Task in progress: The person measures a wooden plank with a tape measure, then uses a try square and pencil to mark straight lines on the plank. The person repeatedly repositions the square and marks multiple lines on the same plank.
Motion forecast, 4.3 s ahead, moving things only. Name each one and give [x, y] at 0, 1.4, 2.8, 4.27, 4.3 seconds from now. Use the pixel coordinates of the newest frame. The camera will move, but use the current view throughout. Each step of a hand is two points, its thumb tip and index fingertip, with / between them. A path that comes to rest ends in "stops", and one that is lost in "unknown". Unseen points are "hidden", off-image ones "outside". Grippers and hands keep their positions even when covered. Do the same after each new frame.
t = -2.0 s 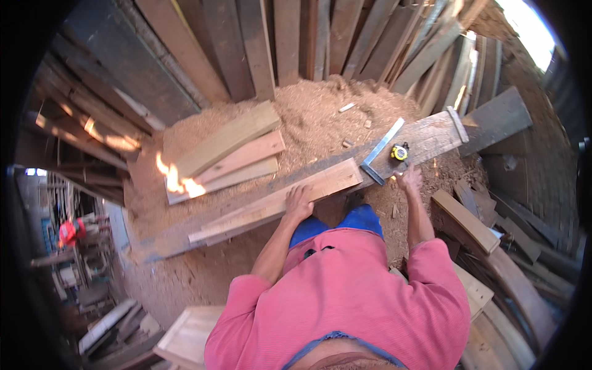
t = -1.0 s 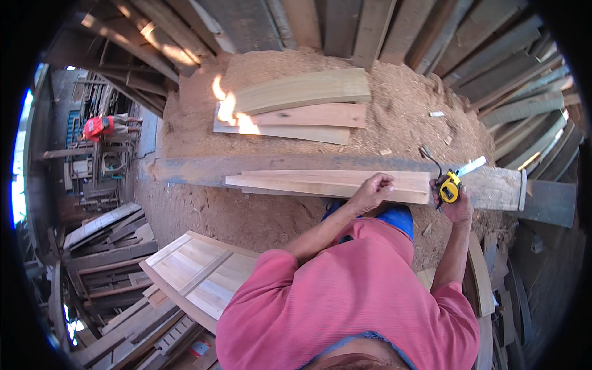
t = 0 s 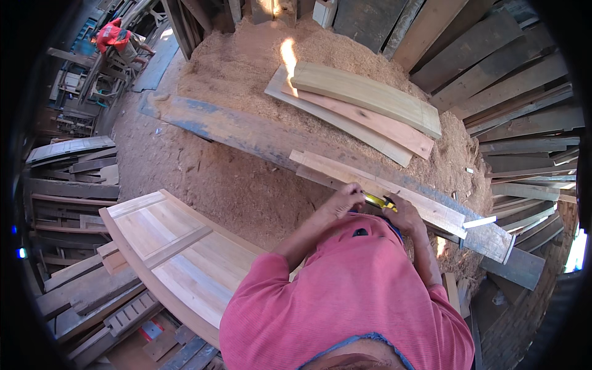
yellow and black tape measure: [389, 204] [421, 203] [418, 208] [442, 233] [443, 233]
left hand: [363, 196]/[361, 194] [298, 154]/[298, 151] [291, 154]/[289, 151] [261, 149]/[260, 147] [261, 149]/[260, 147]
right hand: [384, 209]/[389, 200] [413, 206]/[423, 203] [408, 207]/[418, 205] [441, 230]/[450, 227] [441, 230]/[450, 227]

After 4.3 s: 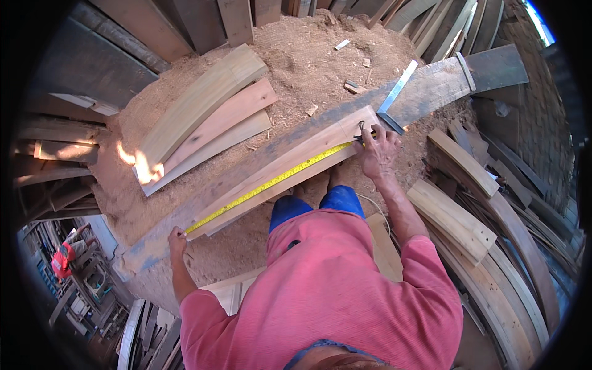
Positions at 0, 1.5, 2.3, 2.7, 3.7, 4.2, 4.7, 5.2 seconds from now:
yellow and black tape measure: [366, 138] [328, 157] [346, 145] [381, 130] [383, 125] [407, 114] [417, 95] [421, 97]
long pale wooden plank: [288, 179] [288, 179] [288, 179] [288, 179] [288, 179] [288, 179] [287, 164] [278, 159]
left hand: [184, 232]/[182, 233] [199, 218]/[198, 217] [198, 221]/[195, 219] [186, 230]/[182, 228] [179, 227]/[176, 225] [298, 176]/[284, 149] [291, 178]/[276, 160] [296, 161]/[274, 143]
right hand: [356, 145]/[363, 131] [384, 118]/[392, 106] [377, 128]/[385, 114] [376, 133]/[384, 120] [376, 132]/[382, 120] [398, 114]/[406, 111] [409, 90]/[426, 91] [385, 126]/[391, 114]

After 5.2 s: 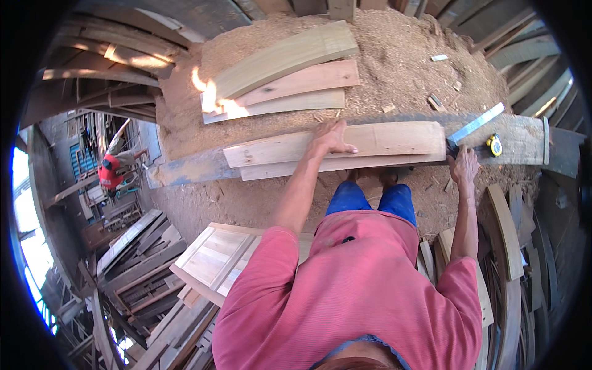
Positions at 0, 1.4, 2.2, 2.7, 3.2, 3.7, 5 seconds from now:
metal try square with black handle: [472, 127] [457, 136] [458, 157] [413, 152] [410, 135] [417, 131] [417, 130]
long pale wooden plank: [338, 142] [337, 146] [344, 155] [354, 148] [365, 145] stops
black pencil: hidden hidden hidden [422, 191] [405, 171] [409, 169] [410, 168]
left hand: [353, 151]/[340, 126] [331, 133]/[324, 117] [328, 181]/[329, 153] [350, 167]/[366, 139] [387, 172]/[406, 142] [394, 164]/[415, 151] [395, 165]/[416, 152]
right hand: [450, 158]/[461, 149] [430, 152]/[440, 151] [442, 162]/[446, 166] [416, 180]/[414, 180] [398, 166]/[398, 168] [402, 158]/[399, 160] [403, 161]/[402, 160]

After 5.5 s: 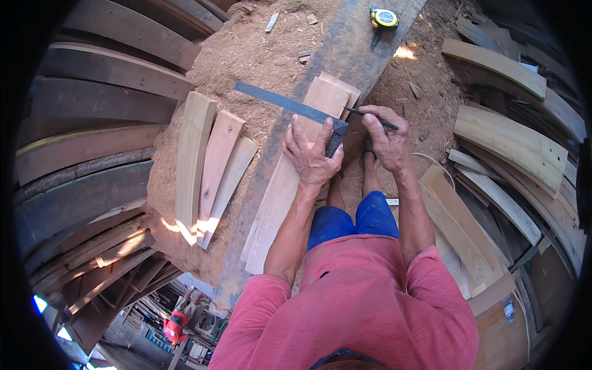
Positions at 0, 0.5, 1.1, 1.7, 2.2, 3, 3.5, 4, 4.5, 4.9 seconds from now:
metal try square with black handle: [297, 107] [288, 104] [294, 121] [293, 128] [290, 133] [290, 124] stops
black pencil: [372, 118] [339, 112] [344, 115] [359, 136] [340, 154] [337, 151] [353, 150] [477, 314] [406, 294] [356, 192]
left hand: [338, 147]/[332, 119] [341, 148]/[332, 118] [332, 165]/[330, 140] [331, 167]/[327, 143] [327, 173]/[308, 142] [323, 160]/[319, 137] [323, 161]/[319, 137] [324, 160]/[317, 136] [327, 162]/[319, 136] [328, 164]/[321, 138]
right hand: [365, 116]/[360, 111] [332, 114]/[330, 109] [338, 116]/[335, 110] [355, 137]/[356, 134] [330, 157]/[336, 157] [325, 152]/[328, 154] [341, 144]/[337, 144] [402, 351]/[337, 322] [435, 365]/[400, 364] [390, 226]/[369, 212]

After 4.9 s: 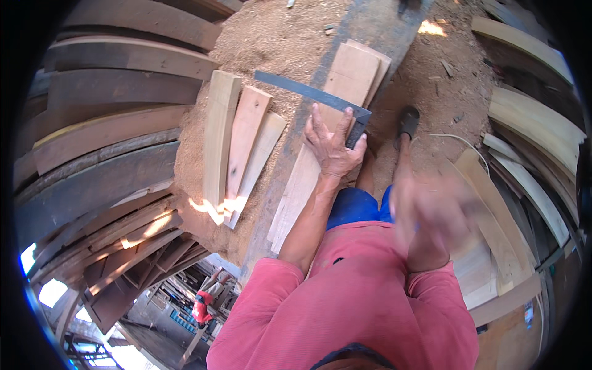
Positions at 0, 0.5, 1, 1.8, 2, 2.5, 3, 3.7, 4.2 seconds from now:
black pencil: [389, 163] [364, 126] [363, 103] [364, 128] [364, 128] [365, 127] [366, 127] [412, 121] [371, 123]
right hand: [430, 200]/[405, 182] [351, 130]/[353, 127] [354, 108]/[362, 109] [352, 128]/[354, 131] [353, 129]/[355, 132] [352, 128]/[356, 131] [353, 128]/[354, 130] [399, 118]/[395, 113] [358, 126]/[356, 127]

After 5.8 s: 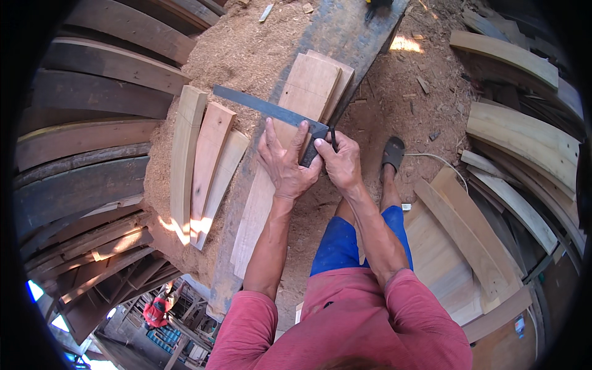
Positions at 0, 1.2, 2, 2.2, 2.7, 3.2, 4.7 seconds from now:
metal try square with black handle: [278, 112] [269, 104] [269, 103] [280, 106] stops
black pencil: [334, 140] [304, 103] [299, 102] [329, 111] [339, 133] [338, 138] [355, 125]
right hand: [316, 142]/[314, 140] [302, 107]/[301, 101] [299, 106]/[296, 102] [320, 113]/[321, 112] [328, 134]/[330, 137] [325, 139]/[321, 141] [344, 120]/[342, 114]

